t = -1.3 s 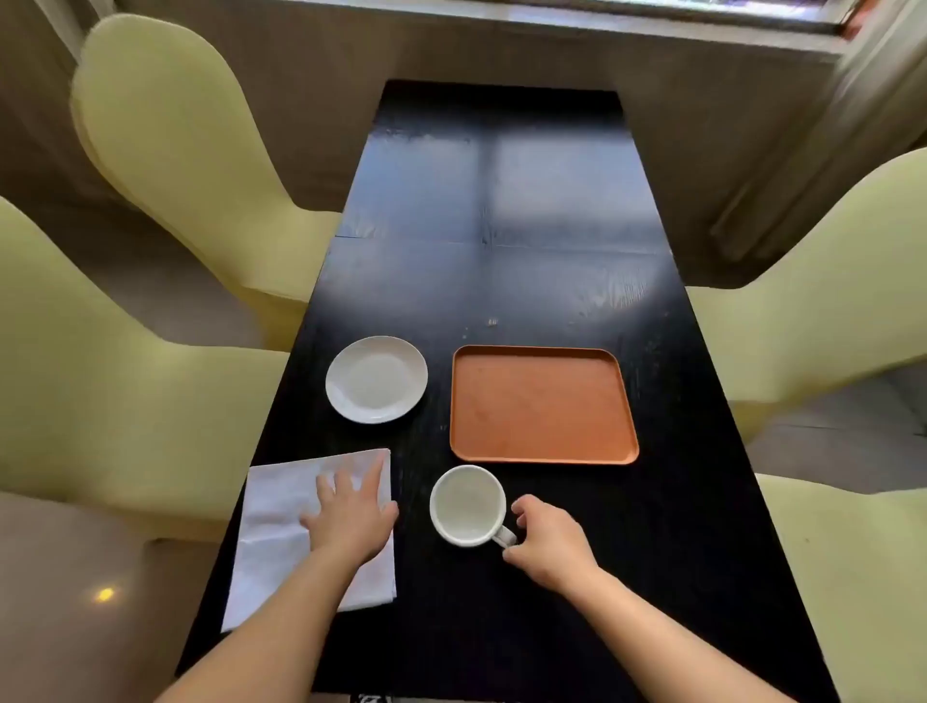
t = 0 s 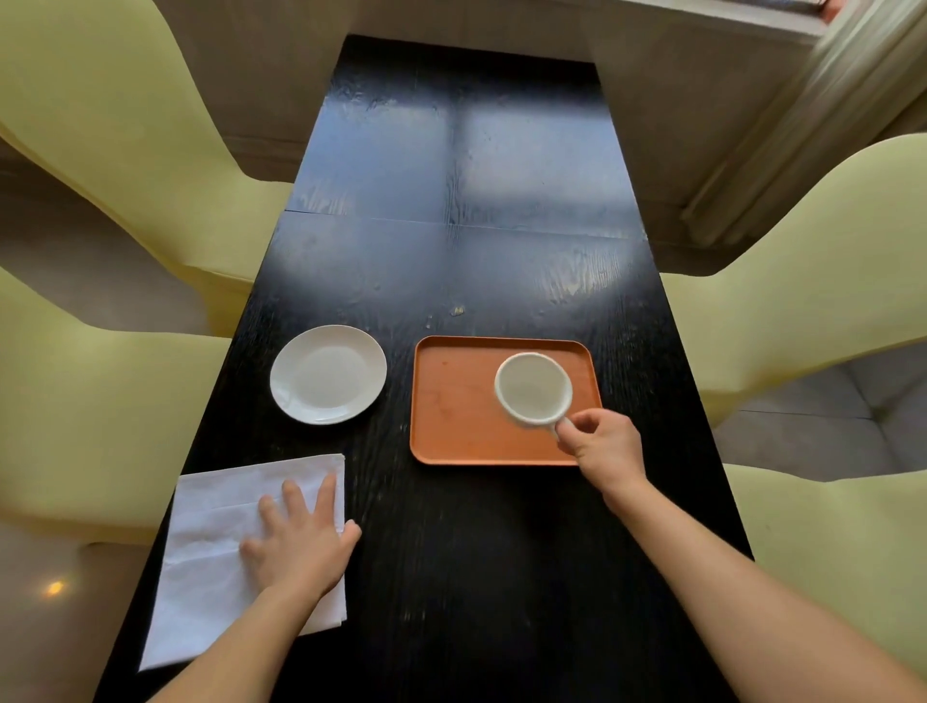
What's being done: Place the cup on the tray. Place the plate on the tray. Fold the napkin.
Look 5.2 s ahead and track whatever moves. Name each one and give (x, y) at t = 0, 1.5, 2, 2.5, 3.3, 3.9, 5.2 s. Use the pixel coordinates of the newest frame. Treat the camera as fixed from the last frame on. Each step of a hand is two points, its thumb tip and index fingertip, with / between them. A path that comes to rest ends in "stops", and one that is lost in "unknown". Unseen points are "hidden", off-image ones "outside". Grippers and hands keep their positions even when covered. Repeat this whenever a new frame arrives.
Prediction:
white plate: (329, 374) (329, 374) (329, 374) (329, 375) (437, 375) (447, 367) (446, 367)
white cloth napkin: (252, 555) (252, 555) (252, 555) (252, 555) (252, 555) (252, 555) (287, 554)
left hand: (351, 518)/(326, 469) (286, 497)/(273, 466) (303, 493)/(275, 461) (301, 497)/(274, 463) (300, 500)/(277, 472) (301, 501)/(275, 465) (215, 585)/(224, 592)
right hand: (554, 422)/(558, 434) (423, 409)/(422, 408) (374, 398)/(384, 402) (377, 403)/(377, 392) (465, 414)/(471, 410) (475, 402)/(481, 402) (368, 564)/(381, 536)

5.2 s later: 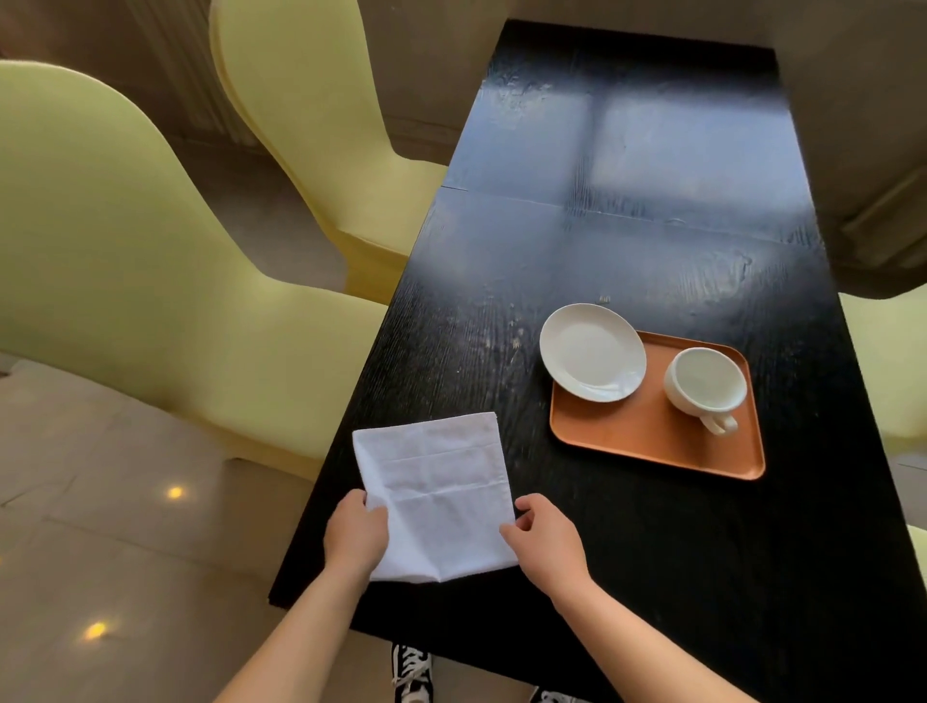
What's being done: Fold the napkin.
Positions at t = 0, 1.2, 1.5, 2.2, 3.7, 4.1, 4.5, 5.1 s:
white cloth napkin: (437, 497) (483, 508) (479, 510) (481, 498) (507, 501) stops
left hand: (375, 510)/(381, 517) (408, 569)/(419, 517) (414, 567)/(419, 537) (414, 499)/(393, 485) (520, 518)/(514, 496) (536, 588)/(530, 508) (559, 606)/(539, 522) (542, 611)/(519, 544)
right hand: (505, 524)/(515, 501) (575, 553)/(557, 515) (563, 518)/(563, 516) (548, 473)/(556, 453) (543, 490)/(535, 480) (533, 491)/(528, 473) (524, 492)/(530, 459) (508, 525)/(505, 469)

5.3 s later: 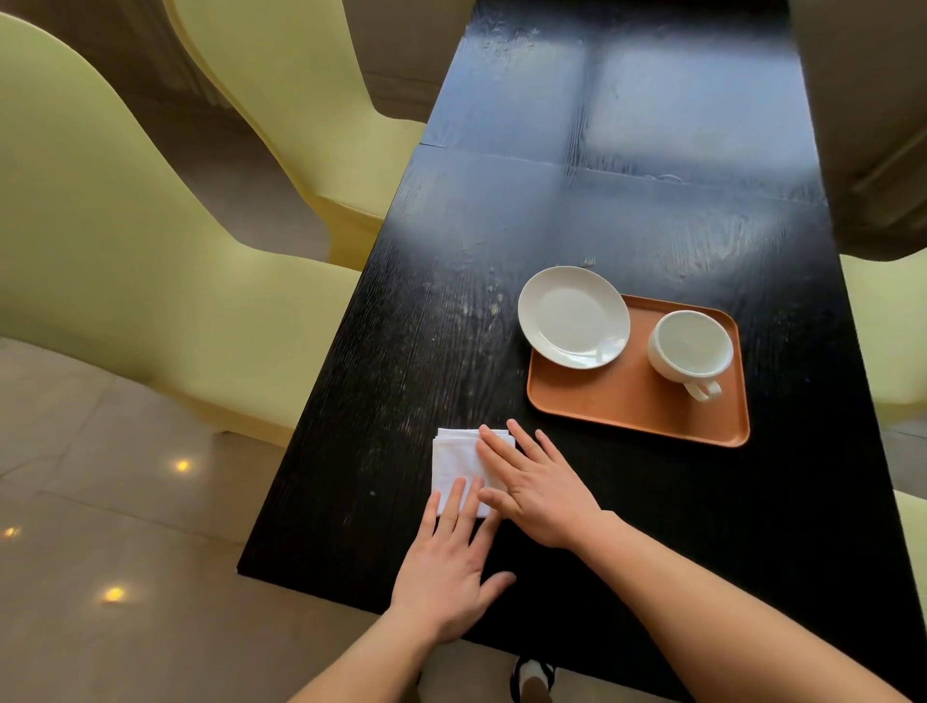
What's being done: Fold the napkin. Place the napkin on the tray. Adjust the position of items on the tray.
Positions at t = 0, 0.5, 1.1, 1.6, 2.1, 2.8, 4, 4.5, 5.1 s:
white cup: (690, 348) (690, 348) (690, 348) (690, 348) (690, 348) (690, 348) (690, 348) (690, 348) (645, 421)
white cloth napkin: (472, 470) (476, 472) (488, 482) (576, 456) (653, 420) (646, 407) (596, 495) stops
orange tray: (637, 367) (637, 367) (637, 367) (637, 367) (637, 367) (637, 367) (616, 408) (596, 443) (598, 442)
left hand: (514, 569)/(497, 497) (486, 522)/(458, 456) (467, 467)/(481, 465) (549, 429)/(566, 422) (578, 409)/(564, 398) (565, 431)/(561, 415) (520, 481)/(527, 457) (500, 530)/(508, 502) (497, 490)/(495, 466)
right hand: (479, 491)/(479, 436) (489, 497)/(497, 436) (512, 480)/(515, 470) (601, 460)/(602, 456) (675, 428)/(682, 430) (662, 442)/(684, 413) (698, 505)/(687, 504) (673, 526)/(673, 530) (674, 458)/(672, 481)

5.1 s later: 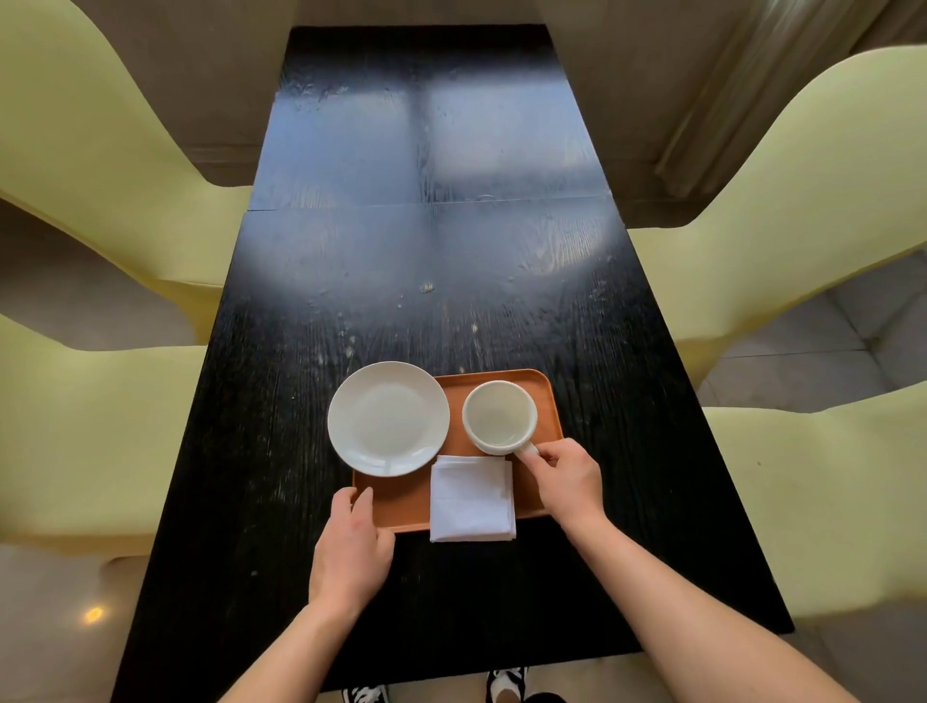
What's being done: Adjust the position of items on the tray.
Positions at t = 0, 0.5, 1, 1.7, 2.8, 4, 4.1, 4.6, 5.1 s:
white cup: (500, 417) (527, 381) stops
white cloth napkin: (472, 499) (472, 499) (472, 499) (472, 499) (508, 470) (515, 467) (514, 466) (500, 469) (500, 469)
left hand: (375, 527)/(373, 504) (376, 525)/(371, 502) (375, 528)/(372, 504) (379, 524)/(368, 487) (481, 502)/(487, 489) (503, 544)/(505, 495) (509, 545)/(507, 494) (398, 494)/(392, 466) (353, 444)/(354, 429)
right hand: (523, 444)/(527, 465) (538, 410)/(538, 428) (541, 414)/(539, 429) (530, 472)/(537, 469) (539, 462)/(548, 454) (542, 496)/(546, 465) (541, 493)/(545, 462) (519, 469)/(521, 451) (453, 415)/(451, 408)

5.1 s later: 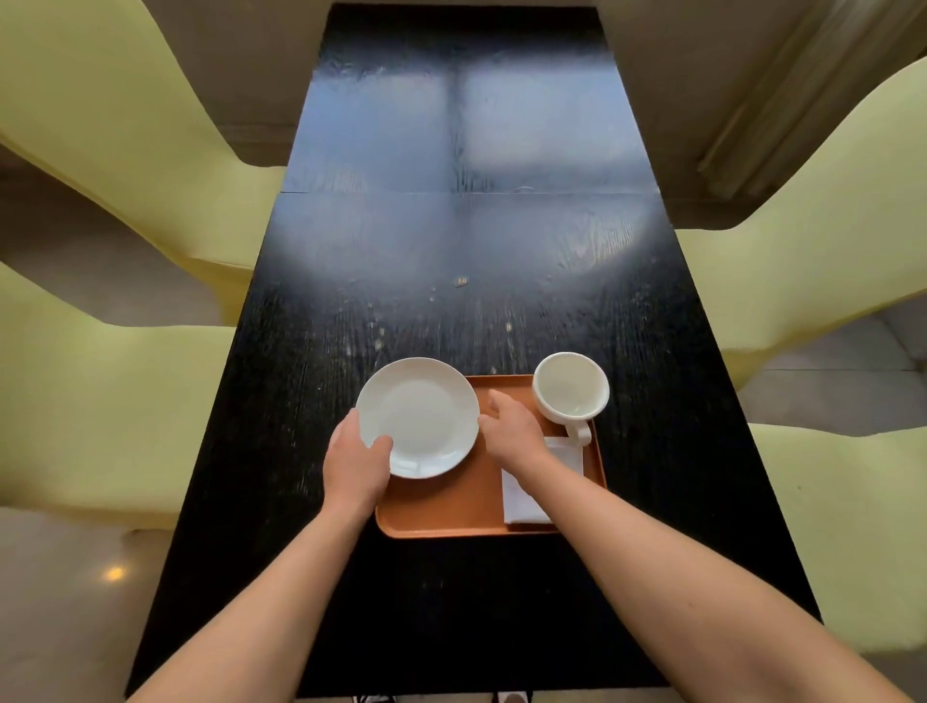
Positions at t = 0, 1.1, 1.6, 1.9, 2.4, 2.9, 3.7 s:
white plate: (417, 417) (440, 430) stops
left hand: (381, 442)/(382, 427) (411, 468)/(407, 445) (405, 469)/(408, 434) (405, 470)/(409, 435) (402, 471)/(406, 441) (389, 501)/(364, 470) (390, 496)/(394, 492)
right hand: (486, 419)/(483, 411) (502, 429)/(487, 412) (503, 428)/(490, 411) (506, 430)/(488, 406) (505, 431)/(492, 403) (585, 475)/(585, 458) (601, 484)/(586, 472)

